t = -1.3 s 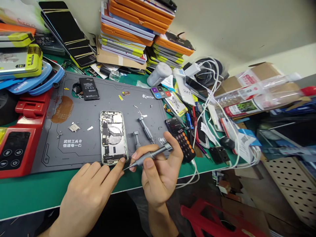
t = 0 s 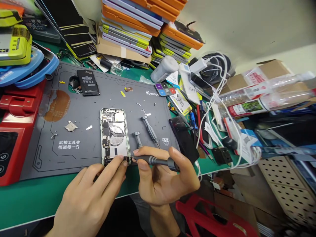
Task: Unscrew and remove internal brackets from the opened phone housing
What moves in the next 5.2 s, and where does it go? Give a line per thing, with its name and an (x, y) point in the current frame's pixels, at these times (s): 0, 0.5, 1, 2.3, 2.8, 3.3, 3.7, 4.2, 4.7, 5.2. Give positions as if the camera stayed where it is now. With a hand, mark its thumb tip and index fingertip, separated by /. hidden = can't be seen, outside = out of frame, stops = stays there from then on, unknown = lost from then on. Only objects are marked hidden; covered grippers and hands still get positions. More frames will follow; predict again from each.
gray precision screwdriver: (157, 161) (153, 159) (153, 160) (154, 161) (161, 157) (109, 149) (151, 157) stops
gray precision screwdriver: (139, 143) (139, 143) (145, 140) (133, 147) stops
left hand: (113, 179)/(124, 164) (114, 179)/(125, 163) (117, 178)/(125, 162) (115, 179)/(125, 163) (119, 181)/(126, 166) (119, 183)/(121, 175) (118, 180)/(125, 167) stops
right hand: (140, 156)/(176, 151) (138, 161)/(176, 156) (155, 165)/(175, 157) (160, 163)/(174, 153) (145, 156)/(179, 147) (111, 151)/(109, 136) (156, 153)/(162, 132) (143, 159)/(163, 138) stops

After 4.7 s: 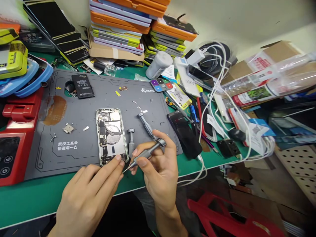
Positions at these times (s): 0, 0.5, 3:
gray precision screwdriver: (147, 153) (147, 153) (155, 164)
right hand: (138, 155)/(153, 133) (139, 154)/(154, 132) (166, 171)/(165, 159)

